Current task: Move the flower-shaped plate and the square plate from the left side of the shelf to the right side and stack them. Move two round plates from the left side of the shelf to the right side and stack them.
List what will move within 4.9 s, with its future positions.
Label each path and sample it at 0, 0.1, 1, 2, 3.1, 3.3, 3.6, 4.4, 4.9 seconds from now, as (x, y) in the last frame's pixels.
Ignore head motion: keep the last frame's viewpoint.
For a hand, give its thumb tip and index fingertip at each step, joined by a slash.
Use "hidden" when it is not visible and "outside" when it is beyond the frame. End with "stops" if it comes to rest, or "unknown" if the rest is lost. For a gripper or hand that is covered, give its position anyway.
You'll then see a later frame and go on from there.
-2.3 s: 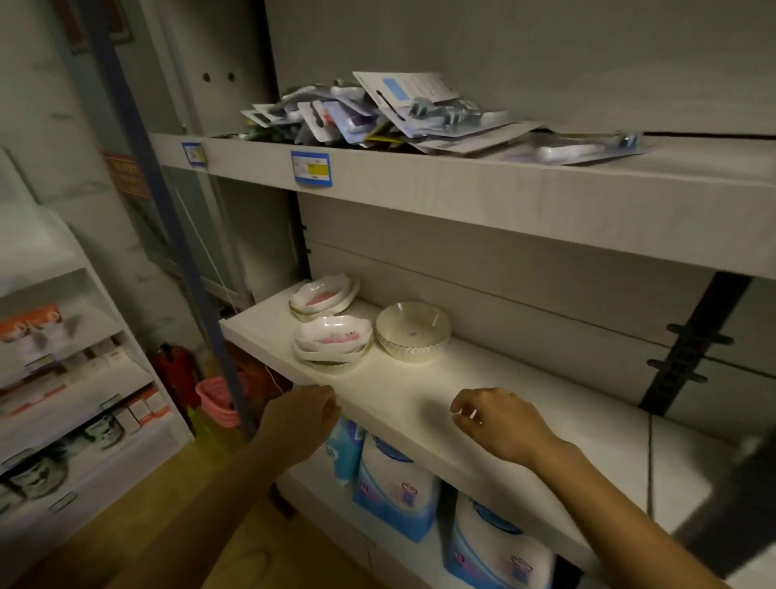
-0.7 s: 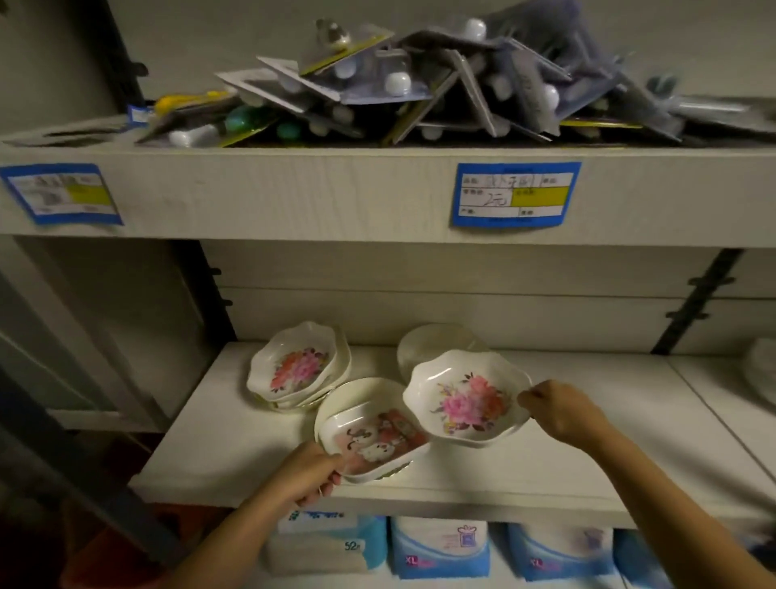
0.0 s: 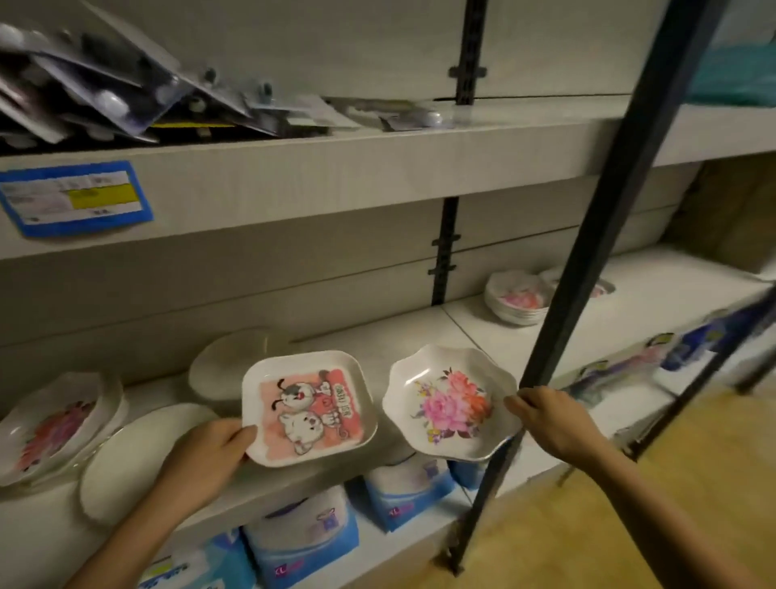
flower-shaped floral plate: (452, 403) (499, 413) outside (705, 286) (614, 279) (584, 277) (540, 281) (512, 291) (512, 291)
square cartoon plate: (309, 408) (353, 410) (659, 369) (594, 279) (583, 283) stops
left hand: (255, 426)/(259, 454) (305, 426)/(311, 451) (629, 371)/(632, 398) (578, 284)/(578, 299) (571, 275)/(552, 289) (552, 283)/(538, 294) (534, 286)/(531, 297) (558, 280)/(542, 287) (612, 326)/(590, 339)
right hand: (503, 391)/(504, 419) (551, 399)/(555, 430) outside (744, 280)/(737, 292) (651, 258)/(650, 273) (620, 259)/(629, 271) (575, 260)/(590, 270) (595, 265)/(584, 267) (647, 301)/(626, 300)

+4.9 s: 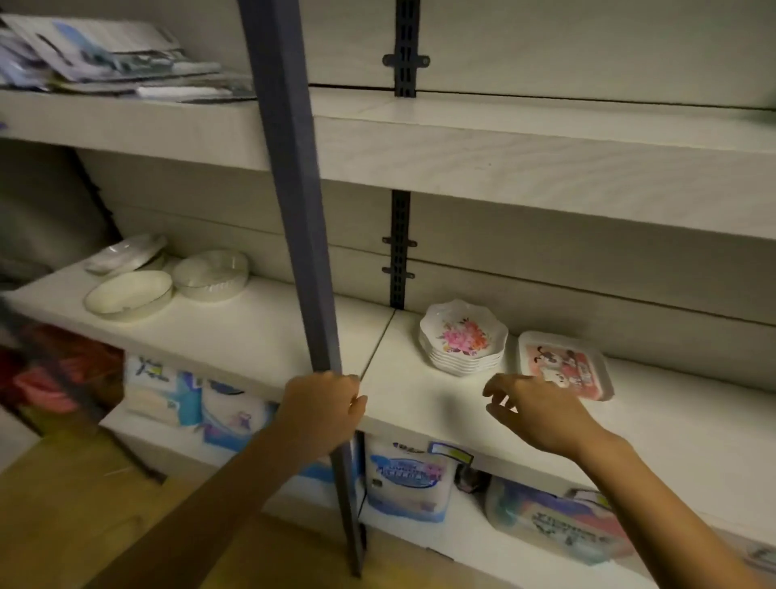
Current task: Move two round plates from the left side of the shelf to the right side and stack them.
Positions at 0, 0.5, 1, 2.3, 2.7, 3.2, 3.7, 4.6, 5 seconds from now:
round cream plate: (129, 294) (129, 294) (129, 294) (140, 303) (120, 290) (112, 274) (163, 289) (234, 419) (290, 457)
round cream plate: (211, 273) (211, 273) (211, 273) (211, 273) (211, 273) (202, 262) (192, 306) (233, 519) outside
left hand: (370, 378)/(355, 381) (191, 386)/(177, 393) (23, 352)/(21, 358) (93, 296)/(108, 296) (77, 279)/(93, 279) (76, 263)/(83, 264) (135, 275)/(137, 278) (208, 378)/(216, 388) (264, 408)/(273, 417)
right hand: (482, 396)/(477, 384) (314, 408)/(311, 395) (155, 351)/(166, 344) (209, 275)/(215, 289) (213, 279)/(227, 289) (217, 267)/(215, 280) (205, 335)/(185, 349) outside outside

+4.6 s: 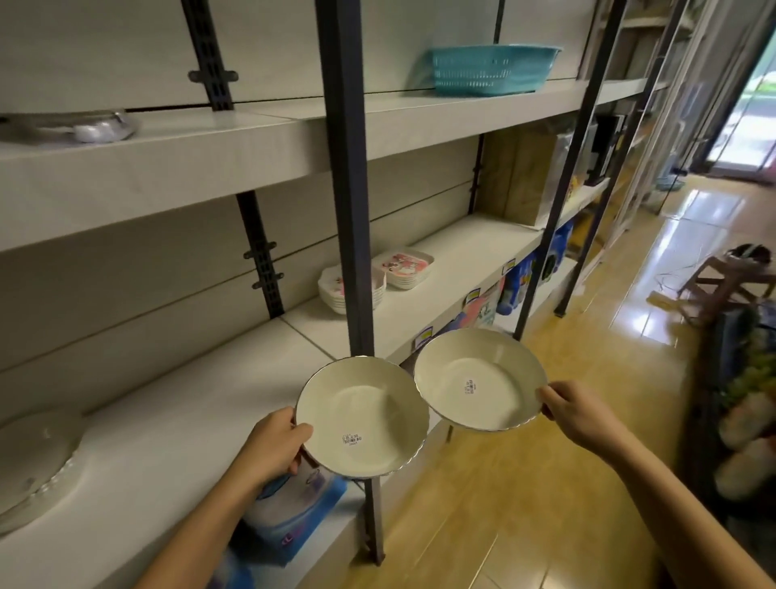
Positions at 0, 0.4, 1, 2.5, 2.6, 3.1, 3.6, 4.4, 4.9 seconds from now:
round cream plate: (363, 417) (422, 378) (455, 292) (458, 230) (458, 230) hidden hidden hidden hidden
round cream plate: (480, 379) (523, 347) (523, 260) (454, 222) (447, 228) (440, 242) stops
left hand: (304, 430)/(311, 434) (372, 385)/(376, 389) (417, 302)/(419, 308) (449, 245)/(451, 246) (448, 245)/(454, 244) (446, 273)/(437, 265) (430, 287)/(425, 286) (379, 453)/(345, 458) (213, 566)/(179, 578)
right hand: (538, 389)/(552, 414) (575, 355)/(589, 378) (556, 263)/(563, 277) (481, 209)/(490, 214) (474, 215)/(483, 218) (464, 218)/(469, 229) (449, 230)/(439, 233) (406, 338)/(393, 349) (275, 402)/(252, 412)

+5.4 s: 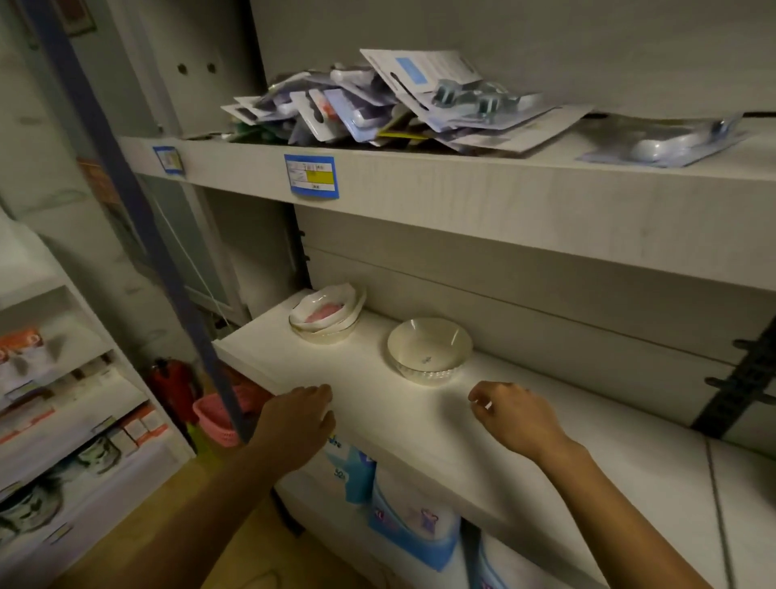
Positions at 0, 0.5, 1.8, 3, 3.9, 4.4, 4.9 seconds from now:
round cream plate: (429, 347) (429, 347) (510, 398) (578, 507) hidden hidden hidden
round cream plate: hidden hidden (429, 351) (461, 386) outside outside outside
left hand: (337, 400)/(335, 393) (344, 343)/(345, 340) (398, 350)/(388, 358) (424, 358)/(406, 366) outside outside outside
right hand: (473, 397)/(468, 394) (448, 346)/(467, 362) (548, 434)/(521, 448) outside unknown

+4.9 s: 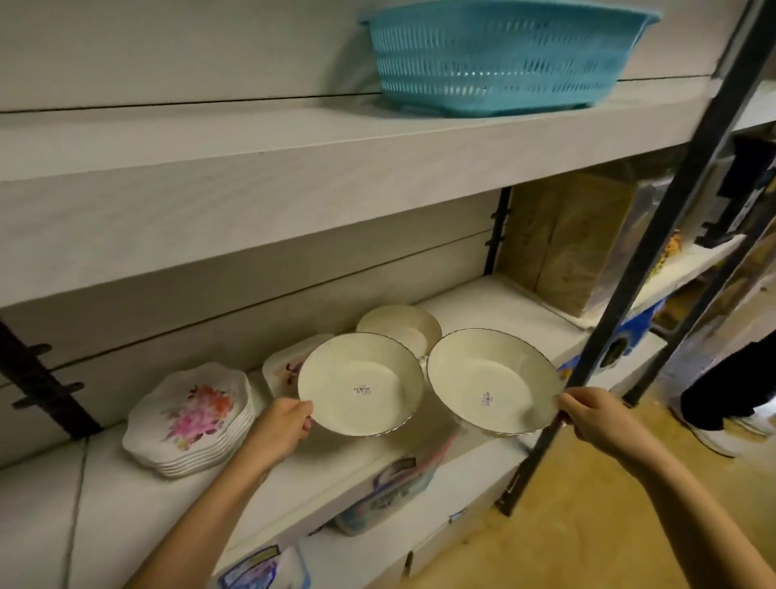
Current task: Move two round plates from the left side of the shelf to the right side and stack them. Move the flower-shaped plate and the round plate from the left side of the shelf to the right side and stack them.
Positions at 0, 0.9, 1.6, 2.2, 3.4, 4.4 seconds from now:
round cream plate: (495, 381) (457, 304) (396, 331) (402, 326) stops
round cream plate: (361, 384) (400, 326) hidden hidden hidden hidden
left hand: (309, 404)/(308, 426) (374, 335)/(376, 357) (338, 361)/(316, 365) (274, 493)/(273, 500) unknown
right hand: (548, 394)/(543, 414) (501, 291)/(506, 308) (436, 309)/(451, 320) (379, 351)/(381, 353) outside outside

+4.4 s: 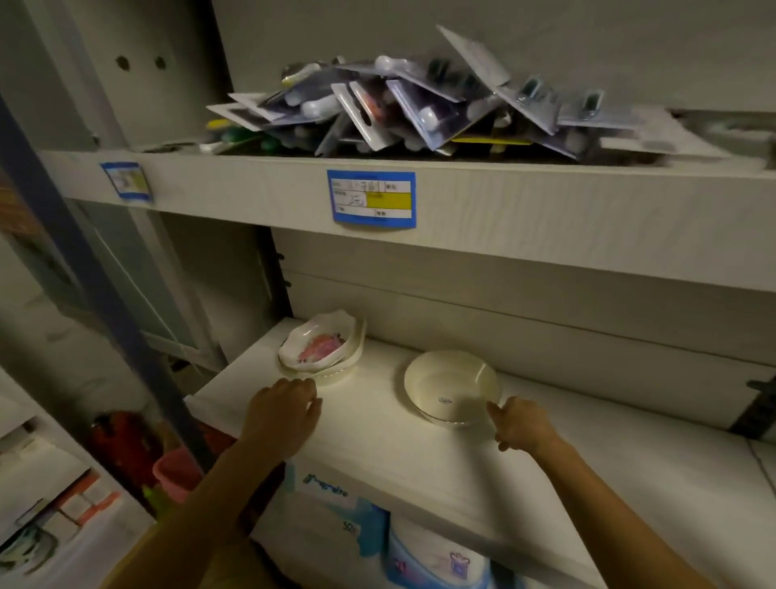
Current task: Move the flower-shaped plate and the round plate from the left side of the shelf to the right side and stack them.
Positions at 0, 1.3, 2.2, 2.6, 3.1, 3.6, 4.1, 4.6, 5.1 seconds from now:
round cream plate: (451, 386) (453, 397) outside outside hidden hidden outside outside outside
flower-shaped floral plate: (319, 342) (316, 342) (497, 443) outside outside outside outside outside outside
left hand: (323, 387)/(316, 386) (288, 357)/(278, 364) (432, 434)/(414, 450) outside outside outside outside outside outside
right hand: (487, 400)/(495, 424) (477, 428)/(489, 421) outside unknown

